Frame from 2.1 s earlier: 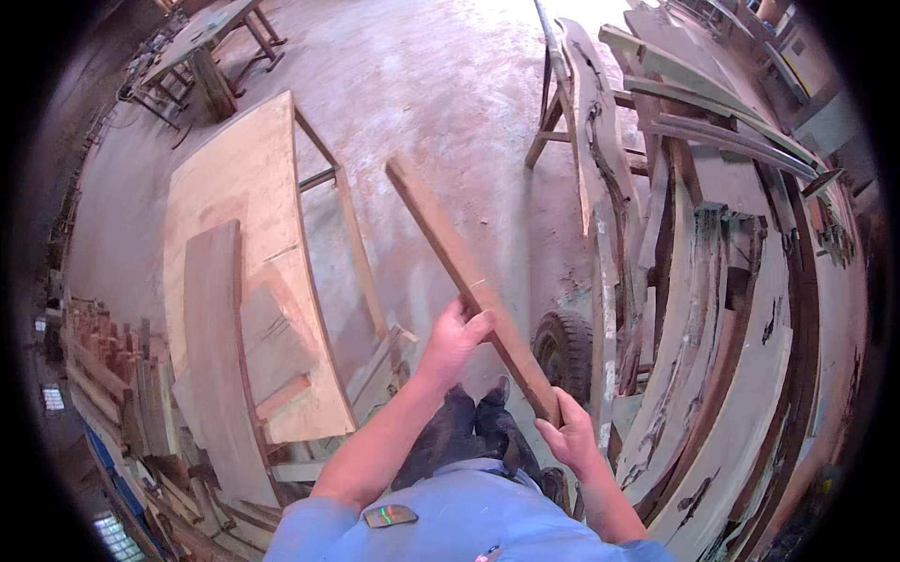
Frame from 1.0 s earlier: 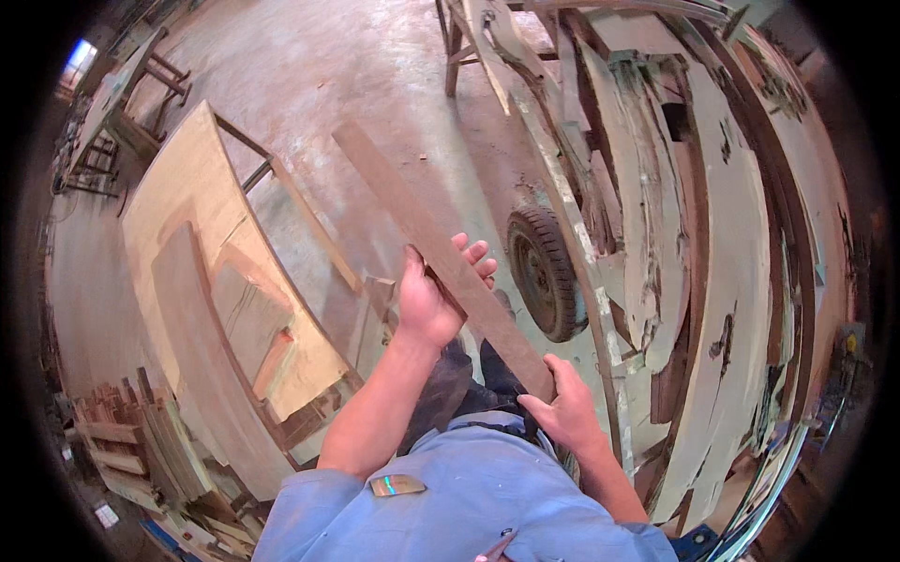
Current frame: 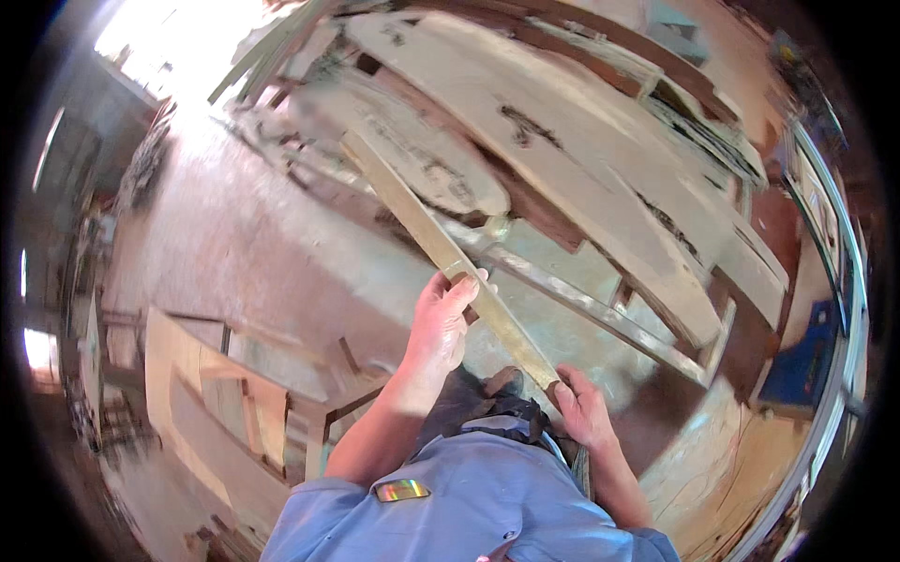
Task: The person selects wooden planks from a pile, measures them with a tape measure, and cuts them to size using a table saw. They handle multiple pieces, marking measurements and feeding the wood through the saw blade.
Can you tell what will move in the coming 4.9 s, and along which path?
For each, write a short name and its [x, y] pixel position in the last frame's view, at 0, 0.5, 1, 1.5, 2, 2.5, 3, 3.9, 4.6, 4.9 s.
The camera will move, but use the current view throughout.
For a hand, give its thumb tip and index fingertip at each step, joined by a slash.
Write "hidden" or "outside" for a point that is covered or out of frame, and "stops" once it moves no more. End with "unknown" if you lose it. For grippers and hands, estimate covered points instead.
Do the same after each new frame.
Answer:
short light-brown wooden plank: [453, 264] [621, 305] [702, 365] [749, 438] [783, 433] [810, 414] [829, 384] [840, 325] [840, 287] [839, 281]
left hand: [471, 277]/[474, 269] [630, 319]/[624, 309] [714, 391]/[700, 371] [760, 430]/[753, 424] [773, 442]/[767, 446] [801, 430]/[792, 433] [825, 407]/[815, 408] [831, 290]/[829, 282] [824, 230]/[819, 223] [821, 223]/[817, 218]
right hand: [557, 386]/[560, 370] [617, 450]/[604, 439] [620, 490]/[624, 472] [698, 515]/[688, 507] [755, 484]/[747, 477] [787, 457]/[787, 442] [812, 427]/[816, 414] [836, 354]/[828, 357] [841, 324]/[836, 323] [841, 319]/[836, 318]

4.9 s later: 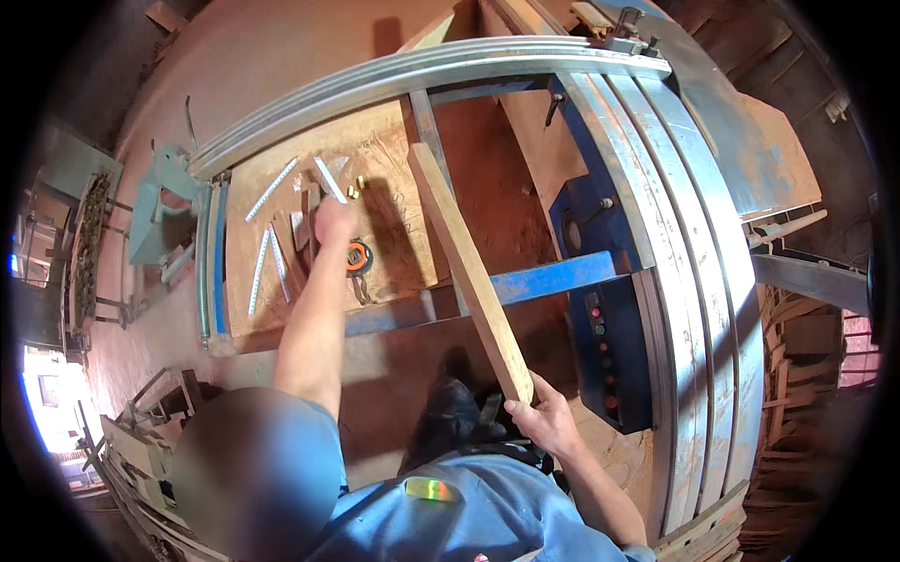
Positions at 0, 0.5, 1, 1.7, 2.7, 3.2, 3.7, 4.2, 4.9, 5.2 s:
short light-brown wooden plank: [471, 270] [446, 242] [445, 245] [446, 246] [447, 247] [444, 245] [446, 253] [514, 235] [704, 536] [708, 540]
white measuring strip: [330, 181] [459, 237] [462, 245] [466, 246] [467, 246] [458, 234] [296, 207] [314, 193] hidden hidden
left hand: [348, 203]/[339, 204] [421, 270]/[426, 268] [428, 267]/[434, 267] [431, 270]/[436, 271] [432, 272]/[436, 268] [420, 263]/[424, 258] [292, 246]/[297, 238] [313, 220]/[303, 199] [460, 210]/[457, 191] [520, 268]/[521, 240]
right hand: [507, 406]/[514, 377] [475, 361]/[503, 330] [470, 359]/[501, 328] [471, 359]/[501, 329] [471, 361]/[501, 329] [469, 360]/[499, 329] [484, 346]/[470, 353] [542, 382]/[508, 370] [645, 550]/[643, 553] [657, 557]/outside

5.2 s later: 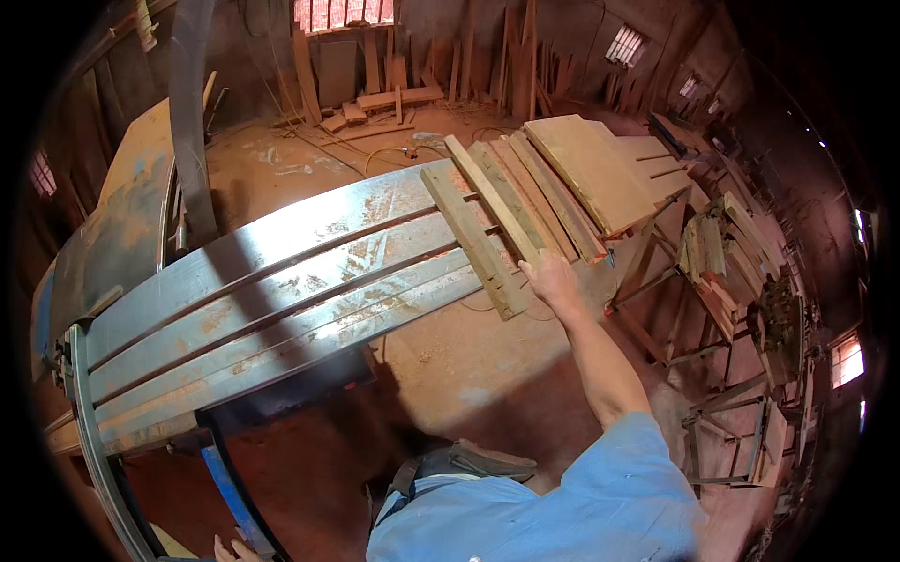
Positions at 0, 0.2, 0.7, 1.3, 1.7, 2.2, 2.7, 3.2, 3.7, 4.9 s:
short light-brown wooden plank: [496, 201] [493, 200] [500, 221] stops
short greyish wooden plank: [472, 242] [472, 239] [473, 223] [482, 230] [482, 230] [482, 230] [482, 230] [470, 229] [477, 226] [495, 242]
left hand: [233, 540]/[217, 535] [248, 540]/[233, 535] outside outside outside [603, 532]/[580, 527] [600, 453]/[584, 446] [630, 461]/[609, 457] [689, 414]/[690, 396] outside
right hand: [521, 268]/[539, 262] [494, 268]/[512, 246] [481, 248]/[495, 228] [456, 429]/[453, 418] [452, 413]/[449, 404] [487, 337]/[476, 344] [509, 287]/[493, 299] [483, 305]/[493, 285] [493, 297]/[491, 298] [439, 359]/[443, 376]

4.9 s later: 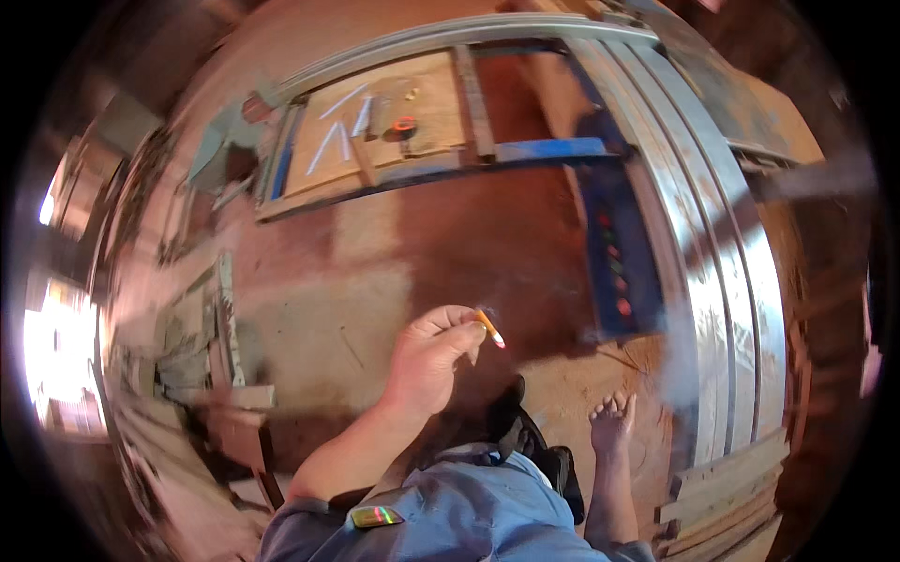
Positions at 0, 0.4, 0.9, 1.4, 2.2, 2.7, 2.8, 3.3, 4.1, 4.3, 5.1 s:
cigarette: [489, 329] [302, 449] [195, 547] hidden hidden hidden hidden hidden hidden hidden hidden
left hand: [480, 328]/[485, 320] [309, 453]/[295, 456] outside [171, 523]/[158, 525] outside outside outside outside [176, 533]/[170, 530] [160, 514]/[155, 510] [129, 454]/[126, 451]
right hand: [637, 394]/[619, 395] [560, 356]/[551, 370] [449, 362]/[453, 369] [390, 337]/[393, 341] [301, 489]/[307, 485] [271, 542]/[276, 535] [267, 548]/[271, 541] [231, 526]/[236, 520] [187, 501]/[191, 498] [171, 485]/[174, 480] [161, 479]/[165, 476]

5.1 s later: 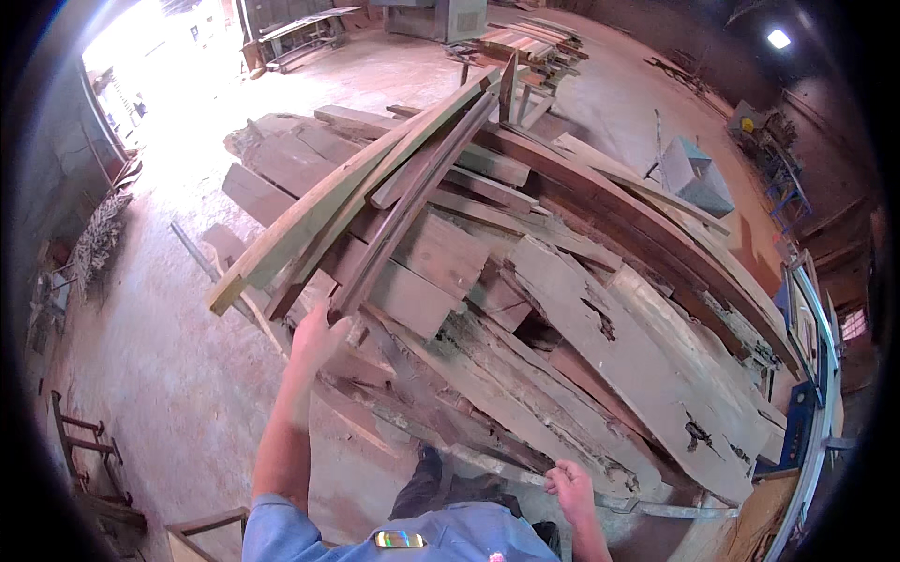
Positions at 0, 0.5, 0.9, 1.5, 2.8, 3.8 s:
dark reddish wooden strips: [419, 197] [420, 256] [438, 340] [466, 361] [616, 386] [668, 446]
long narrow pale plank: [368, 190] [368, 190] [368, 190] [368, 190] [388, 173] [555, 264]
left hand: [346, 322]/[326, 300] [371, 370]/[375, 363] [411, 452]/[423, 447] [470, 500]/[458, 458] [333, 255]/[320, 247] [419, 388]/[419, 361]
right hand: [555, 473]/[554, 465] [534, 466]/[535, 458] [476, 443]/[476, 429] [464, 414]/[453, 423] [556, 496]/[562, 494] [577, 524]/[573, 527]

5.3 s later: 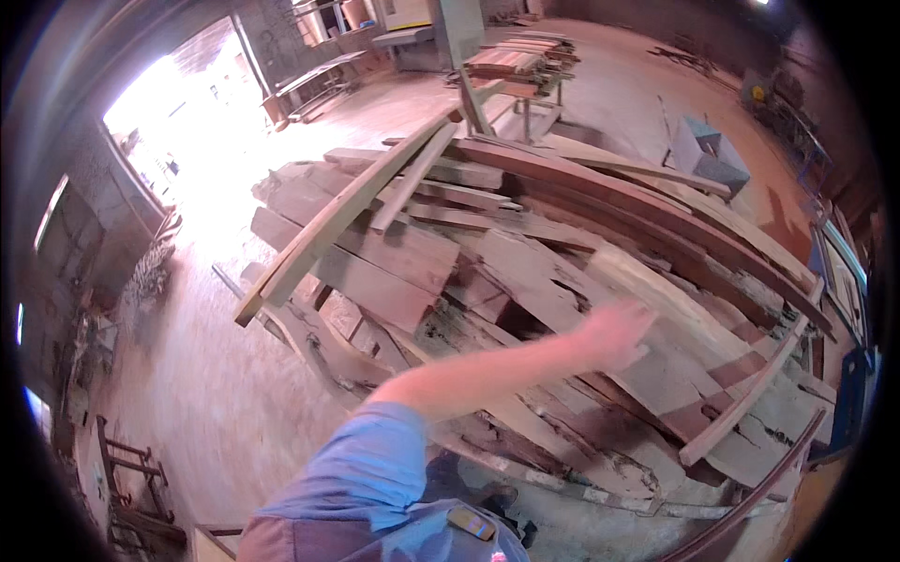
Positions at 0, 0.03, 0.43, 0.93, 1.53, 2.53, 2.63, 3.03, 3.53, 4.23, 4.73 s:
dark reddish wooden strips: [759, 492] [759, 482] [749, 455] [717, 476] [708, 494] [773, 478] [773, 481] [779, 487] [783, 512] [784, 493] [771, 503]
pair of long pale planks: [345, 208] [345, 208] [339, 204] [358, 194] [334, 224] [435, 239] [511, 252] [720, 357] [800, 403] [794, 405] [788, 400]
left hand: [638, 349]/[650, 311] [608, 320]/[614, 283] [347, 213]/[329, 195] [347, 225]/[346, 202] [316, 248]/[322, 235] [407, 427]/[395, 398] [453, 416]/[443, 379] [674, 432]/[665, 387] [787, 427]/[786, 397] [785, 424]/[797, 395] [781, 421]/[784, 391]
right hand: outside outside [630, 551]/[624, 551] [607, 543]/[605, 544] [629, 546]/[618, 546] [723, 529]/[717, 528] [724, 532]/[717, 533] [733, 542]/[726, 542] outside [752, 551]/[745, 553] [740, 555]/[733, 556]

